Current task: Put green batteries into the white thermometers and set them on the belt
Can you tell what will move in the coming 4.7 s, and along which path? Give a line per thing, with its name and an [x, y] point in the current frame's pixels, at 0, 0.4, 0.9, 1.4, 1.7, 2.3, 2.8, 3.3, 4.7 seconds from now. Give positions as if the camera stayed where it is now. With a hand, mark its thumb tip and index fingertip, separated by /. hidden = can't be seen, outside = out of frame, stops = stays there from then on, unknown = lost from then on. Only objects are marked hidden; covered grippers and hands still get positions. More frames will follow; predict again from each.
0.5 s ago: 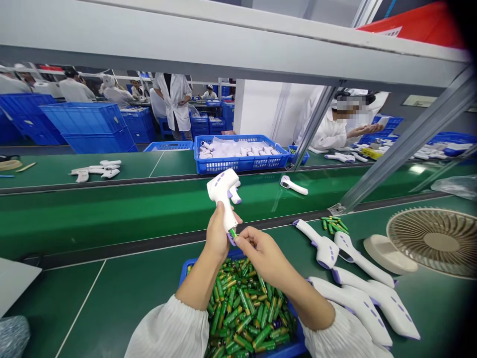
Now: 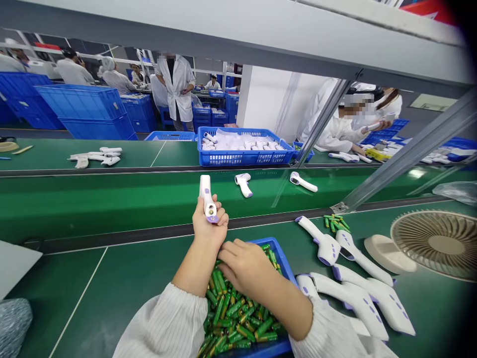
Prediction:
white and purple thermometer: [208, 198] [211, 197] [230, 202] [232, 200] [232, 201] [208, 180] [240, 183] stops
white and purple thermometer: [322, 242] [322, 242] [322, 242] [322, 242] [322, 242] [310, 224] [272, 201] [252, 198] [250, 209]
left hand: [203, 197]/[215, 197] [209, 195]/[221, 197] [228, 199]/[238, 205] [232, 201]/[243, 208] [235, 203]/[242, 213] [221, 187]/[218, 183] [270, 199]/[272, 203] [250, 195]/[257, 201] [246, 204]/[257, 211]
right hand: [223, 263]/[223, 263] [238, 264]/[227, 259] [250, 220]/[241, 213] [245, 227]/[242, 212] [244, 222]/[241, 222] [313, 232]/[310, 220] [288, 248]/[278, 241] [268, 243]/[262, 244] [267, 230]/[264, 226]

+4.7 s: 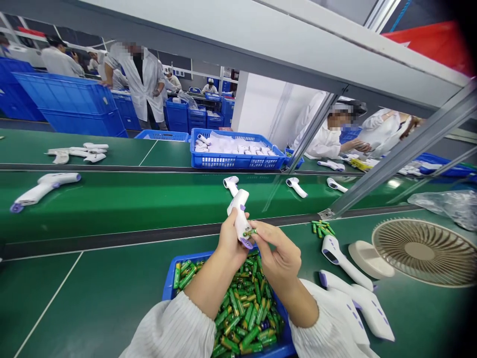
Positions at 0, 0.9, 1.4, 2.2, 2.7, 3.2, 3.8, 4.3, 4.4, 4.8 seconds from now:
white and purple thermometer: [240, 214] [232, 210] [248, 188] stops
white and purple thermometer: [45, 187] [45, 187] [45, 187] [197, 175] [222, 193] [218, 185] [214, 194] [196, 205] [196, 205] [197, 200]
green battery: hidden hidden hidden hidden [238, 233] [242, 223] [226, 223] [206, 214] [206, 214] [208, 217]
left hand: [236, 208]/[247, 215] [237, 203]/[241, 215] [157, 187]/[152, 188] [210, 172]/[213, 183] [221, 198]/[224, 205] [223, 198]/[224, 204] [214, 195]/[222, 209] [195, 204]/[206, 209] [195, 204]/[206, 209] [198, 195]/[208, 207]
right hand: [256, 235]/[253, 231] [253, 235]/[248, 229] [230, 252]/[228, 258] [219, 260]/[222, 256] [247, 238]/[246, 246] [249, 227]/[246, 236] [229, 224]/[230, 234] [233, 236]/[233, 240] [233, 236]/[233, 240] [211, 276]/[204, 277]

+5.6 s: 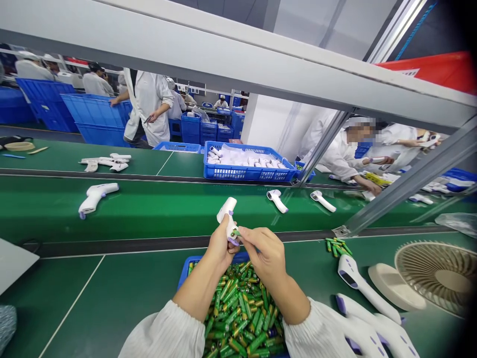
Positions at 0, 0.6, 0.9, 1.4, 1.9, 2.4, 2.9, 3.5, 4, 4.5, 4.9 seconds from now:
white and purple thermometer: [229, 216] [232, 217] [230, 217] [241, 203] stops
white and purple thermometer: [97, 197] [97, 197] [97, 197] [97, 197] [156, 194] hidden hidden [270, 231] outside outside [94, 326]
green battery: hidden hidden hidden hidden [203, 284] [240, 231] [226, 239] [142, 306] [142, 306] [142, 306] hidden
left hand: [227, 214]/[235, 223] [232, 215]/[238, 227] [233, 218]/[238, 230] [170, 194]/[162, 194] [158, 198]/[150, 198] [213, 201]/[223, 210] [215, 212]/[229, 215] [204, 213]/[216, 217] [40, 342]/[50, 337] outside [104, 348]/outside
right hand: [244, 237]/[238, 231] [240, 240]/[237, 230] [241, 237]/[238, 235] [219, 276]/[217, 275] [209, 283]/[212, 281] [249, 237]/[246, 241] [250, 242]/[244, 246] [233, 271]/[230, 270] [226, 275]/[223, 274] [223, 278]/[225, 270] [228, 266]/[223, 253]

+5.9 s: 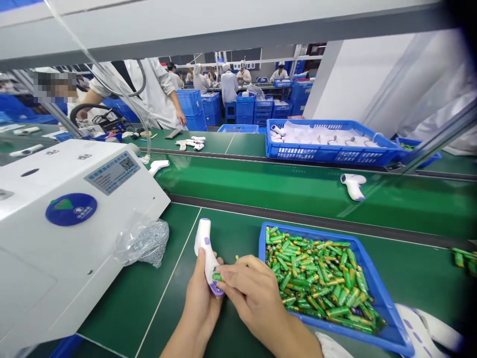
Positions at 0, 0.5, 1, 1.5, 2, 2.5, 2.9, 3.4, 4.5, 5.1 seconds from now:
white and purple thermometer: [206, 251] [175, 270] [201, 242] outside [455, 185] [397, 201] [333, 161] [407, 167] stops
white and purple thermometer: [158, 166] [158, 166] [158, 166] [158, 166] [158, 166] [158, 166] [158, 166] [220, 166] outside [449, 185]
green battery: [218, 276] [199, 279] hidden hidden hidden hidden hidden hidden hidden hidden
green battery: hidden hidden [249, 254] [344, 239] [330, 235] hidden hidden hidden hidden hidden
left hand: [205, 250]/[215, 255] [192, 252]/[204, 260] [218, 226]/[229, 235] [305, 205]/[307, 221] [307, 205]/[305, 215] [316, 212]/[322, 236] [298, 175]/[292, 184] [214, 173]/[205, 172] [307, 196]/[323, 207] [296, 190]/[307, 199]
right hand: [223, 282]/[214, 283] [251, 268]/[249, 260] [259, 254]/[250, 254] [354, 253]/[351, 248] [337, 239]/[329, 239] [334, 238]/[332, 236] [323, 242]/[316, 242] [304, 252]/[305, 255] [334, 237]/[329, 245] [336, 252]/[322, 239]

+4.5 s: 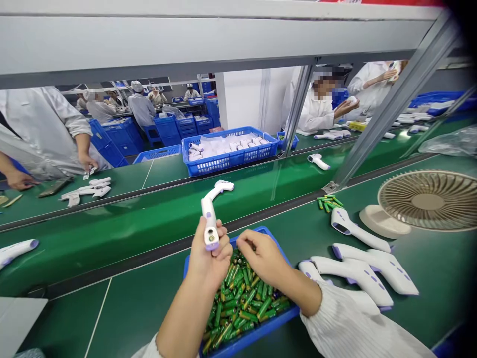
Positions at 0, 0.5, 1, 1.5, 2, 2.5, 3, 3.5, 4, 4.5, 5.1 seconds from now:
white and purple thermometer: [209, 221] [201, 220] [215, 221] [215, 222] [193, 190] [279, 170] stops
white and purple thermometer: [15, 253] [15, 253] [15, 253] [15, 253] [15, 253] [87, 231] [158, 190] [219, 208] [220, 210] [206, 213] [209, 211]
green battery: hidden hidden hidden hidden hidden hidden hidden [250, 230] [234, 231] [225, 226] hidden
left hand: [207, 218]/[220, 223] [198, 216]/[210, 219] [218, 217]/[231, 224] [225, 217]/[235, 233] [204, 192]/[204, 198] [106, 235]/[87, 236] [158, 186]/[165, 193] [223, 209]/[227, 213] [224, 210]/[232, 216] [214, 211]/[221, 213] [222, 209]/[227, 211]
right hand: [237, 246]/[237, 255] [240, 260]/[227, 254] [239, 244]/[227, 242] [235, 243]/[231, 243] [241, 259]/[236, 260] [244, 254]/[241, 256] [239, 261]/[238, 266] [253, 231]/[246, 225] [251, 240]/[242, 235] [245, 241]/[235, 233] [246, 227]/[242, 224]

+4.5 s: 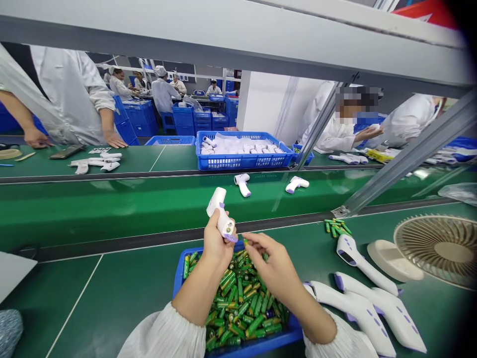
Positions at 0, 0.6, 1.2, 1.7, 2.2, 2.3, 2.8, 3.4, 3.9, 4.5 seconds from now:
white and purple thermometer: [221, 212] [223, 210] [231, 218] [233, 217] [209, 188] [210, 188] [208, 192] [216, 206] stops
white and purple thermometer: [341, 324] [341, 324] [341, 324] [341, 324] [341, 324] [341, 324] [337, 334] [233, 202] [243, 214] [239, 216]
green battery: [247, 243] [248, 235] [240, 232] hidden hidden hidden hidden hidden hidden hidden
green battery: hidden hidden hidden hidden hidden hidden hidden hidden [275, 245] [247, 233]
left hand: [220, 209]/[227, 214] [229, 209]/[233, 212] [233, 215]/[240, 222] [237, 217]/[245, 228] [217, 193]/[211, 194] [212, 196]/[205, 192] [207, 192]/[201, 194] [244, 199]/[245, 203] [240, 205]/[252, 214] [236, 207]/[246, 218]
right hand: [248, 248]/[238, 238] [254, 234]/[248, 229] [238, 246]/[238, 226] [248, 235]/[244, 232] [332, 277]/[321, 268] [341, 303]/[331, 290] outside/[328, 324] [266, 269]/[267, 267] [277, 252]/[272, 238] [263, 271]/[267, 271]

